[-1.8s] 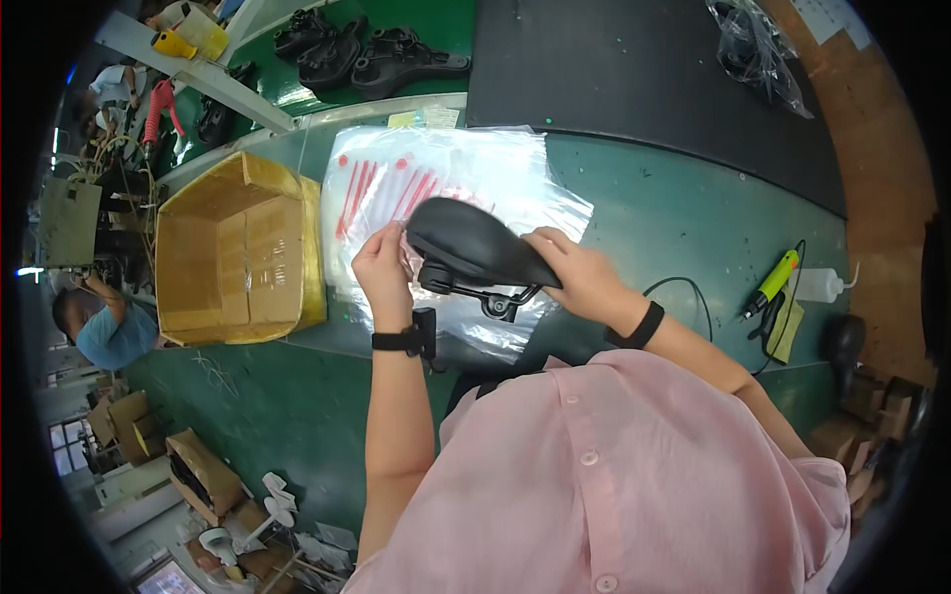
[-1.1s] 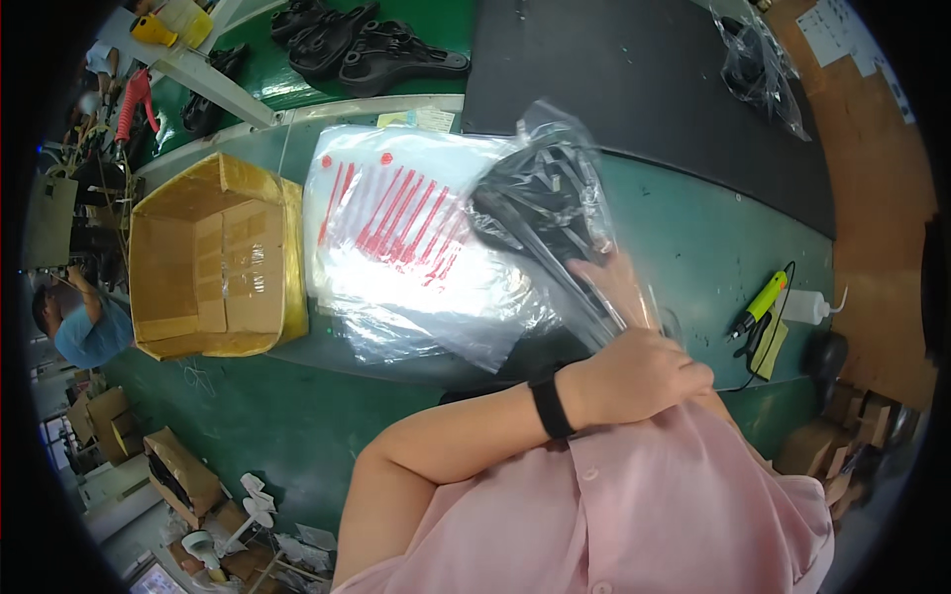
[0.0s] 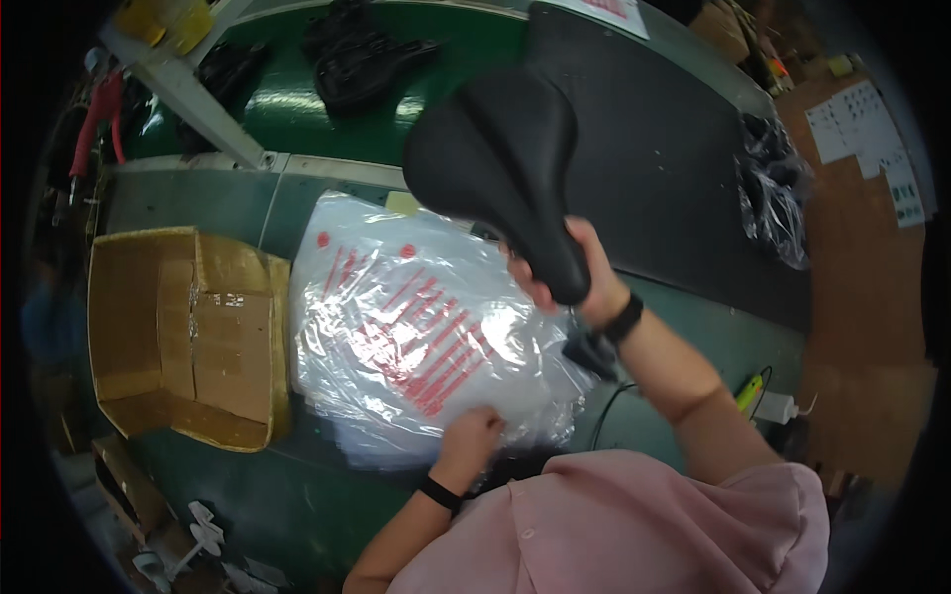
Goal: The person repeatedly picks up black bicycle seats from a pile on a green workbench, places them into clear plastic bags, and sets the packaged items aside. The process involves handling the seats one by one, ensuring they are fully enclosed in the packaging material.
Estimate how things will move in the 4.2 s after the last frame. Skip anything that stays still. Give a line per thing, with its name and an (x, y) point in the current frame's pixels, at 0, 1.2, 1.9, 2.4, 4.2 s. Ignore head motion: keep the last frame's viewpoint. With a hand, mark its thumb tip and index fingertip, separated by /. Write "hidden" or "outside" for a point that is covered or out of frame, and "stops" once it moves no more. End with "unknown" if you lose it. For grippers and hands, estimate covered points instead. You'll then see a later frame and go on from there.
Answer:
black bicycle seat: (502, 166) (573, 389) (570, 349) (515, 394) (749, 135)
clear plastic bag: (431, 334) (464, 389) (483, 429) (522, 406) (749, 135)
black bicycle seat: (369, 71) (369, 71) (369, 71) (369, 71) (777, 359)
left hand: (503, 422)/(491, 425) (478, 386)/(480, 380) (414, 396)/(425, 380) (537, 505)/(557, 489) (512, 410)/(509, 377)
right hand: (573, 221)/(510, 252) (561, 435)/(549, 415) (580, 421)/(594, 377) (544, 446)/(540, 415) (714, 368)/(647, 371)

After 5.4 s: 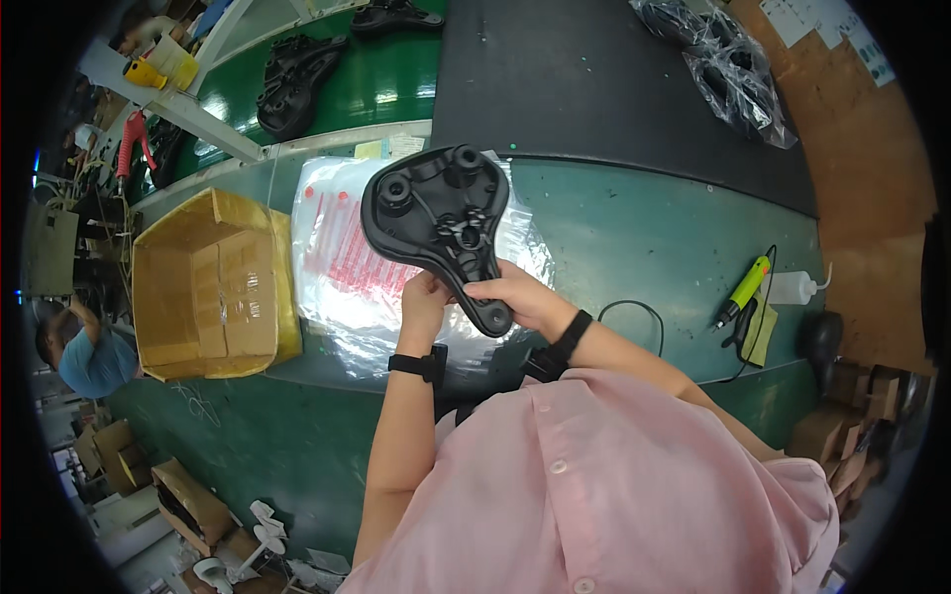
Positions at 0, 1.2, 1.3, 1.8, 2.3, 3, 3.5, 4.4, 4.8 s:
black bicycle seat: (443, 220) (499, 205) (479, 221) (444, 279) (581, 102) hidden hidden hidden hidden
clear plastic bag: (416, 260) (423, 292) (425, 293) (441, 275) (603, 138) hidden hidden hidden hidden
black bicycle seat: (394, 18) (394, 18) (394, 18) (394, 18) (394, 18) (392, 9) outside (637, 274) (629, 277)
left hand: (451, 278)/(455, 275) (362, 299)/(369, 297) (369, 291)/(376, 290) (473, 350)/(479, 337) (501, 309)/(508, 280) (426, 331)/(431, 325) (425, 327)/(429, 317) (520, 302)/(488, 261) (486, 290)/(480, 283)
right hand: (469, 289)/(461, 271) (520, 274)/(527, 236) (522, 287)/(523, 242) (494, 324)/(494, 294) (634, 151)/(624, 153) (421, 32)/(442, 4) outside/(443, 10) (644, 329)/(667, 276) (615, 307)/(613, 291)

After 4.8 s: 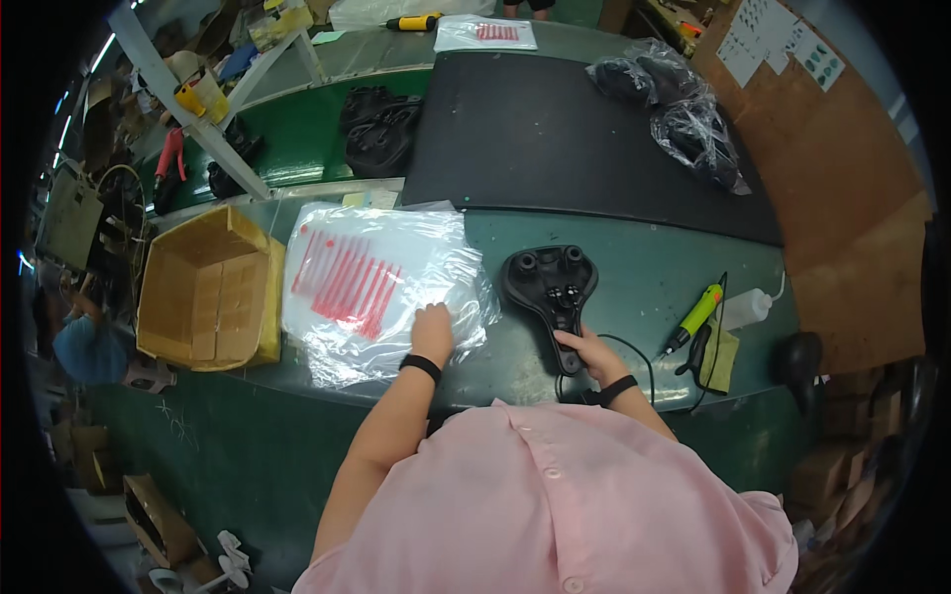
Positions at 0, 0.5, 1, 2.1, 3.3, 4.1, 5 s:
black bicycle seat: (551, 294) (515, 274) (381, 270) (407, 264) (520, 107) hidden hidden
clear plastic bag: (386, 282) (374, 296) (365, 302) (405, 332) (582, 139) hidden hidden
black bicycle seat: (382, 146) (382, 146) (382, 146) (382, 146) (382, 146) (379, 161) (582, 291)
left hand: (443, 324)/(437, 318) (405, 314)/(399, 323) (399, 327)/(402, 330) (379, 308)/(385, 311) (429, 302)/(424, 263) (337, 331)/(328, 307) (435, 285)/(420, 264)
right hand: (556, 335)/(559, 326) (538, 321)/(532, 309) (410, 307)/(416, 300) (467, 337)/(477, 290) (594, 165)/(592, 164) (429, 151)/(420, 137) (575, 350)/(589, 334)

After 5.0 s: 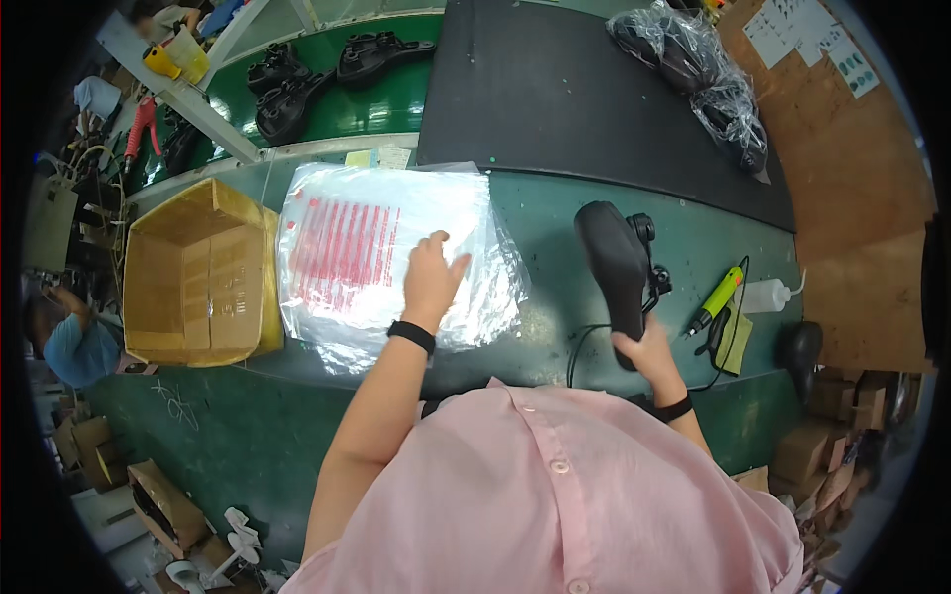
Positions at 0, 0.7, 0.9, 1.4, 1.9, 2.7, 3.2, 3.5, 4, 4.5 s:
black bicycle seat: (621, 272) (590, 276) (589, 275) (590, 271) (580, 265) (457, 225) (467, 223) (484, 201) (429, 264) (509, 198)
clear plastic bag: (389, 252) (389, 252) (387, 252) (362, 257) (387, 252) (377, 258) (392, 284) (406, 295) (422, 267) (513, 202)
left hand: (461, 258)/(443, 234) (437, 284)/(423, 268) (439, 283)/(430, 262) (410, 276)/(402, 282) (467, 284)/(455, 261) (443, 287)/(429, 289) (342, 284)/(337, 299) (347, 283)/(356, 282) (415, 292)/(418, 278) (574, 357)/(596, 329)
right hand: (612, 334)/(623, 316) (582, 319)/(594, 302) (581, 317)/(581, 310) (593, 309)/(590, 307) (576, 307)/(575, 307) (472, 275)/(464, 271) (466, 269)/(472, 256) (498, 274)/(510, 227) (480, 315)/(481, 287) (523, 244)/(540, 229)

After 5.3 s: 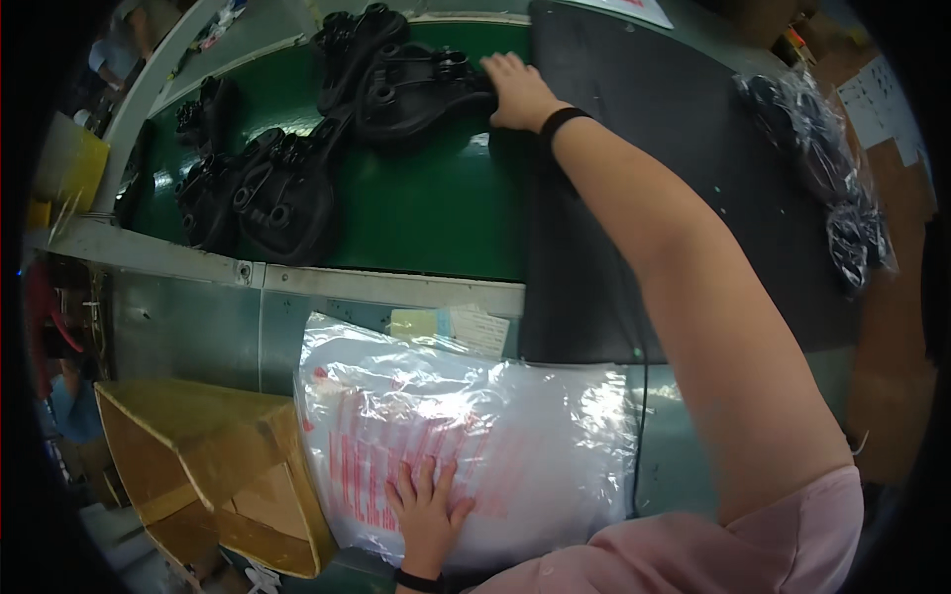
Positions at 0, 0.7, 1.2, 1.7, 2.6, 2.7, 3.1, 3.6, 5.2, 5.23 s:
black bicycle seat: (416, 94) (781, 458) (717, 502) (756, 541) (716, 559) (730, 572) outside outside (740, 560) (738, 559)
clear plastic bag: (461, 445) (461, 445) (461, 445) (472, 474) (529, 534) (541, 545) outside (577, 562) outside outside
left hand: (472, 503)/(449, 469) (460, 489)/(433, 460) (560, 483)/(556, 466) (550, 502)/(548, 510) outside/(425, 592) outside unknown
right hand: (496, 107)/(496, 59) (737, 459)/(697, 442) (675, 496)/(704, 456) (714, 491)/(689, 493) (691, 529)/(659, 532) (707, 530)/(671, 543) (731, 560)/(710, 578) (706, 537)/(678, 548) (705, 526)/(667, 526) (704, 526)/(666, 526)

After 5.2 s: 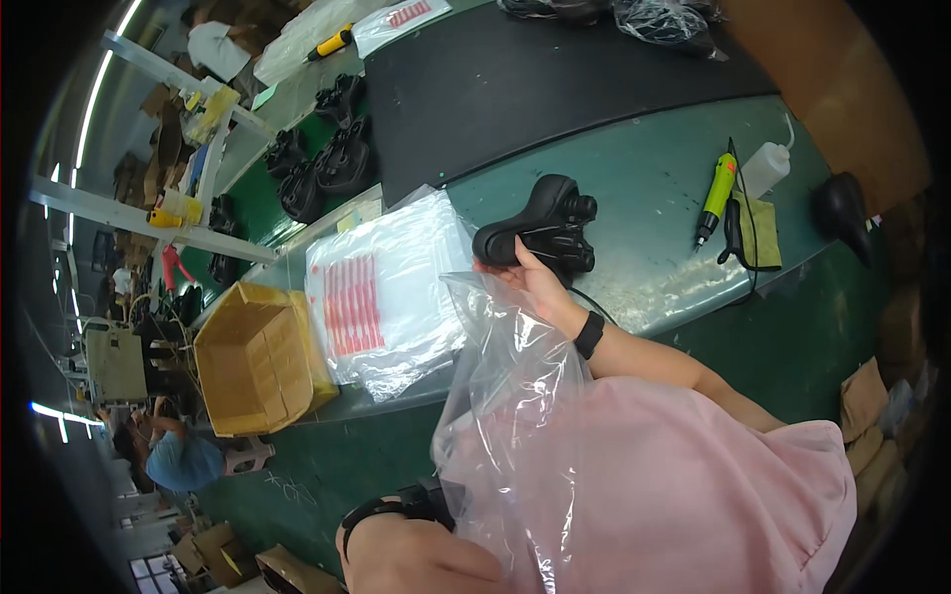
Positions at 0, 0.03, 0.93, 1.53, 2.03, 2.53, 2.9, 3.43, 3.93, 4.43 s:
black bicycle seat: (541, 230) (539, 230) (567, 211) (420, 121) (358, 187) (382, 268) (403, 246) (407, 169) (515, 47) (552, 49)
clear plastic bag: (508, 423) (511, 423) (361, 371) (386, 268) (377, 268) (368, 271) (383, 237) (391, 168) (518, 49) (553, 47)
right hand: (517, 233)/(485, 248) (517, 234)/(484, 248) (592, 257)/(585, 250) (532, 202)/(522, 218) (446, 254)/(437, 228) (467, 262)/(442, 243) (471, 280)/(470, 261) (471, 214)/(484, 196) (577, 64)/(580, 60) (376, 136)/(345, 136)

